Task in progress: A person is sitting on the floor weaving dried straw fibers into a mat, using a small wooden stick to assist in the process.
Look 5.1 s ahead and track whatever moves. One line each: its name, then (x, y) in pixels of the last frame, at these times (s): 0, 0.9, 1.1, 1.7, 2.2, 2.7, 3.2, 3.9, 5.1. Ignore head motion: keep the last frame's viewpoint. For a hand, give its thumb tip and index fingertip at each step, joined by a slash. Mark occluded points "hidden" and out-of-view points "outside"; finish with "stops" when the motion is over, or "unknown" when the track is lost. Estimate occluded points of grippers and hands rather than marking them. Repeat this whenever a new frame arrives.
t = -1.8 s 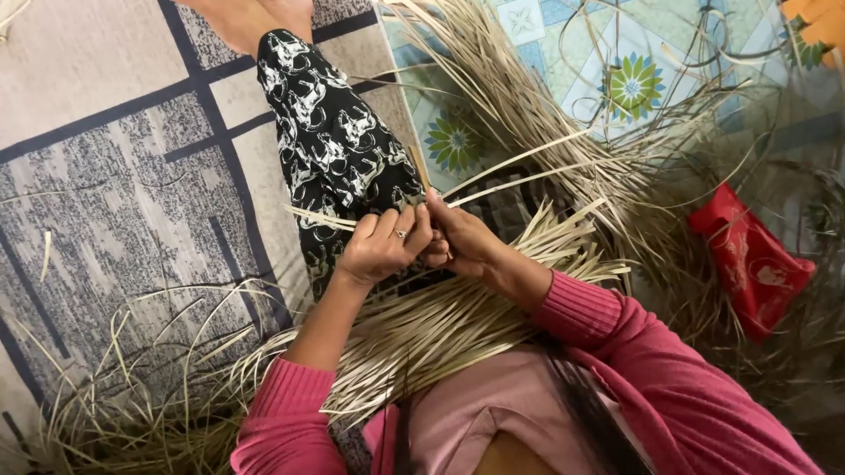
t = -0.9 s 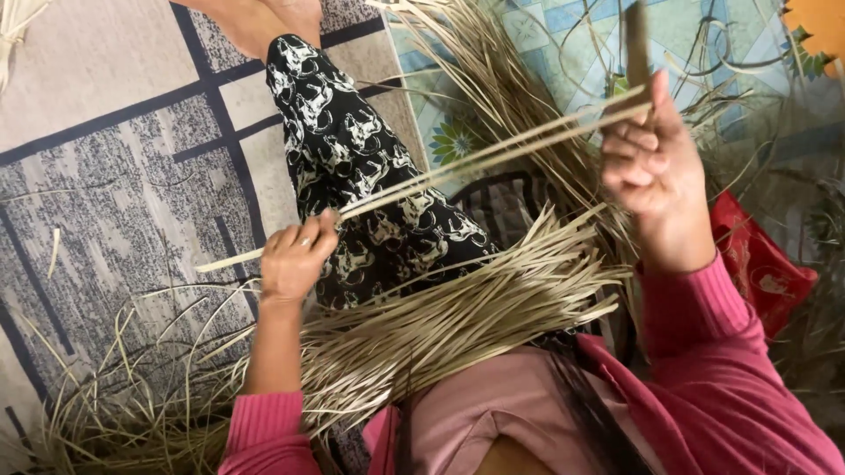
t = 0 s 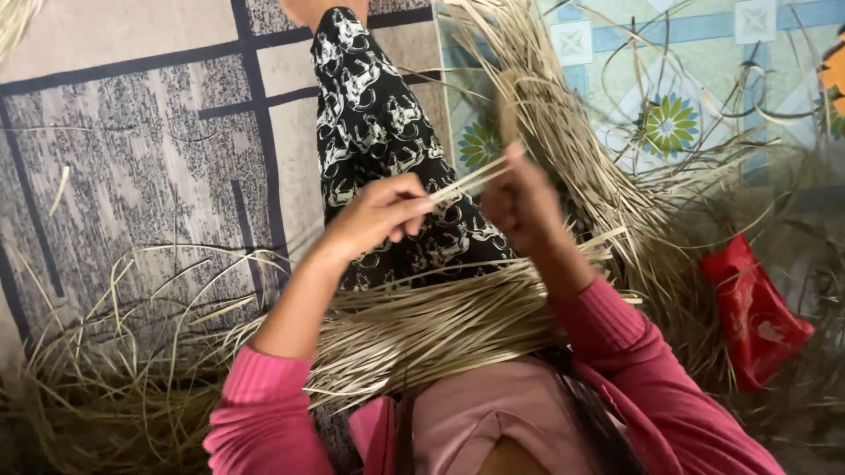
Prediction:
flat wooden stick: (508, 121) (436, 168) (451, 165) (573, 120) (423, 172) (466, 164) (504, 141) (458, 168) (473, 157)
thin dried straw strips: (462, 185) (460, 195) (452, 217) (380, 130) (455, 199) (439, 215) (397, 193) (477, 189) (446, 208)
left hand: (426, 202)/(428, 210) (452, 225)/(449, 228) (426, 229)/(423, 243) (358, 177)/(362, 172) (423, 205)/(426, 199) (387, 236)/(391, 230) (376, 231)/(385, 227) (440, 211)/(438, 213) (394, 224)/(408, 200)
right hand: (513, 136)/(511, 176) (457, 196)/(461, 241) (475, 182)/(479, 228) (580, 119)/(595, 149) (436, 191)/(433, 223) (485, 166)/(494, 199) (511, 163)/(512, 199) (459, 203)/(451, 208) (488, 169)/(489, 206)

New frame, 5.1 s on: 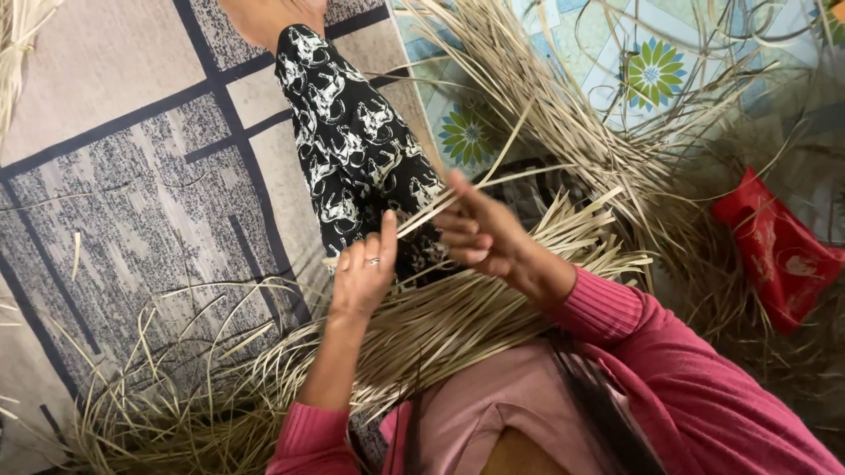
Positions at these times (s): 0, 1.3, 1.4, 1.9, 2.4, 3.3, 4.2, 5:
flat wooden stick: (436, 165) (397, 200) (394, 202) (461, 173) (531, 99) (538, 80) (436, 215) (404, 193)
thin dried straw strips: (422, 218) (435, 226) (434, 226) (435, 223) (423, 171) (438, 188) (473, 239) (439, 209)
left hand: (378, 239)/(387, 214) (417, 258)/(421, 250) (421, 254)/(427, 253) (398, 250)/(400, 267) (391, 213)/(401, 223) (371, 228)/(383, 233) (427, 260)/(429, 271) (415, 248)/(427, 245)
right hand: (453, 174)/(461, 211) (410, 233)/(408, 239) (410, 233)/(409, 247) (476, 173)/(472, 186) (595, 90)/(536, 125) (560, 116)/(532, 94) (448, 267)/(446, 221) (426, 228)/(410, 236)

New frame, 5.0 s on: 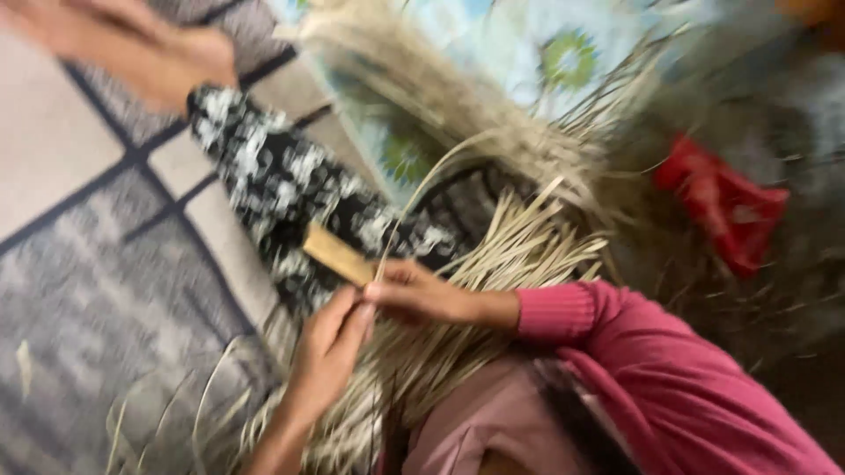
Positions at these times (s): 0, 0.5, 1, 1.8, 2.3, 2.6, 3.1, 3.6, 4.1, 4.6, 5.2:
flat wooden stick: (342, 259) (339, 256) (448, 132) (338, 252) (418, 156) (363, 214) (351, 263) (348, 278) (435, 181) (388, 231) (347, 274)
thin dried straw strips: (383, 264) (374, 273) (313, 324) (369, 302) (352, 269) (394, 242) (387, 279) (393, 285) (385, 283) (349, 261) (380, 298)
left hand: (367, 310)/(380, 302) (357, 316)/(367, 327) (59, 113)/outside (361, 322)/(375, 326) (282, 325)/(278, 320) (380, 264)/(371, 242) (378, 311)/(385, 311) (381, 317)/(390, 315) (351, 311)/(356, 318) (343, 290)/(346, 295) (365, 322)/(371, 325)
right hand: (373, 290)/(359, 299) (371, 271)/(417, 303) (476, 149)/(481, 209) (374, 269)/(388, 293) (435, 186)/(444, 224) (389, 251)/(382, 261) (379, 287)/(384, 310) (384, 298)/(400, 318) (451, 182)/(450, 194) (517, 165)/(505, 189) (380, 292)/(402, 317)

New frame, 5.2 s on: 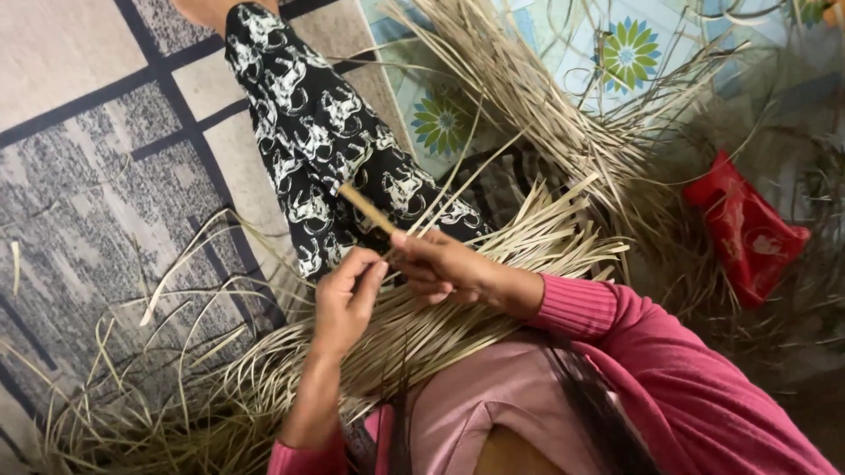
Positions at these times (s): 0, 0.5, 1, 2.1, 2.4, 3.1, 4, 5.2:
flat wooden stick: (371, 212) (481, 114) (389, 198) (430, 200) (384, 194) (486, 119) (387, 192) (506, 116)
thin dried straw strips: (400, 244) (343, 212) (323, 278) (393, 204) (418, 225) (384, 233) (419, 230) (371, 203)
left hand: (379, 266)/(385, 270) (315, 250)/(319, 252) (402, 228)/(405, 229) (375, 226)/(382, 235) (400, 240)/(407, 249) (305, 287)/(308, 292) (400, 253)/(407, 252) (355, 224)/(362, 232)
right hand: (402, 237)/(420, 268) (526, 100)/(504, 145) (415, 218)/(418, 248) (440, 220)/(450, 237) (401, 234)/(416, 264) (497, 122)/(506, 164) (408, 236)/(403, 241) (518, 146)/(528, 153)

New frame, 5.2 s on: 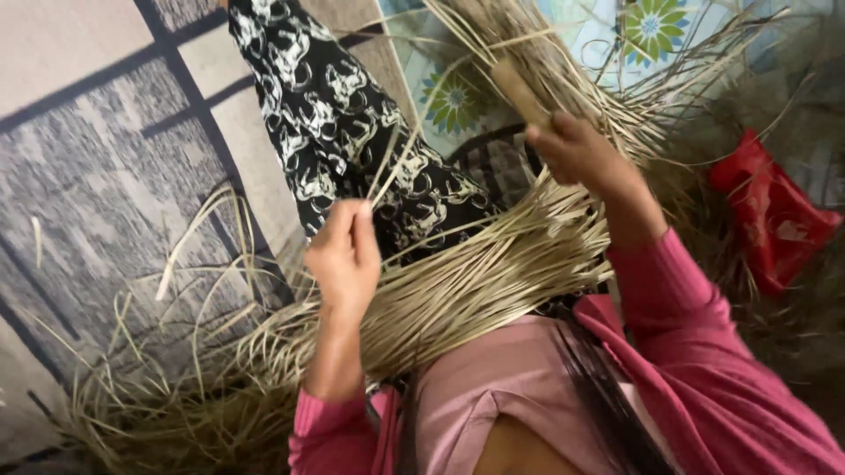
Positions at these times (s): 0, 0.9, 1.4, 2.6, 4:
flat wooden stick: (523, 96) (429, 123) (422, 136) (415, 175) (387, 174)
thin dried straw strips: (380, 185) (431, 184) (436, 189) (398, 163) (359, 145)
left hand: (364, 206)/(371, 215) (413, 199)/(426, 216) (421, 198)/(434, 211) (364, 176)/(383, 175) (372, 198)/(368, 181)
right hand: (534, 128)/(545, 135) (457, 157)/(459, 188) (452, 168)/(456, 201) (438, 207)/(428, 221) (418, 175)/(415, 225)

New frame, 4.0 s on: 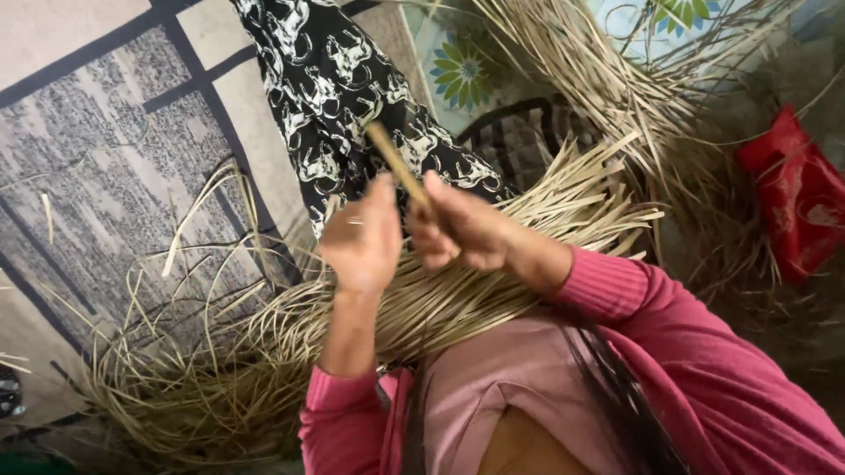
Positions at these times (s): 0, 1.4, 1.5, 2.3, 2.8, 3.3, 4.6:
flat wooden stick: (400, 166) (458, 93) (411, 132) (421, 151) (532, 83) (446, 115) (468, 99)
thin dried straw strips: (370, 132) (422, 157) (452, 163) (413, 217) (402, 181) (407, 185) (414, 147)
left hand: (382, 191)/(379, 173) (290, 241)/(256, 215) (344, 228)/(329, 194) (385, 228)/(392, 232) (317, 215)/(320, 217) (382, 209)/(387, 216) (393, 176)/(399, 176)
right hand: (433, 168)/(429, 222) (473, 142)/(471, 161) (435, 183)/(425, 182) (452, 190)/(458, 219) (556, 108)/(547, 162) (461, 157)/(465, 176) (463, 163)/(473, 176)

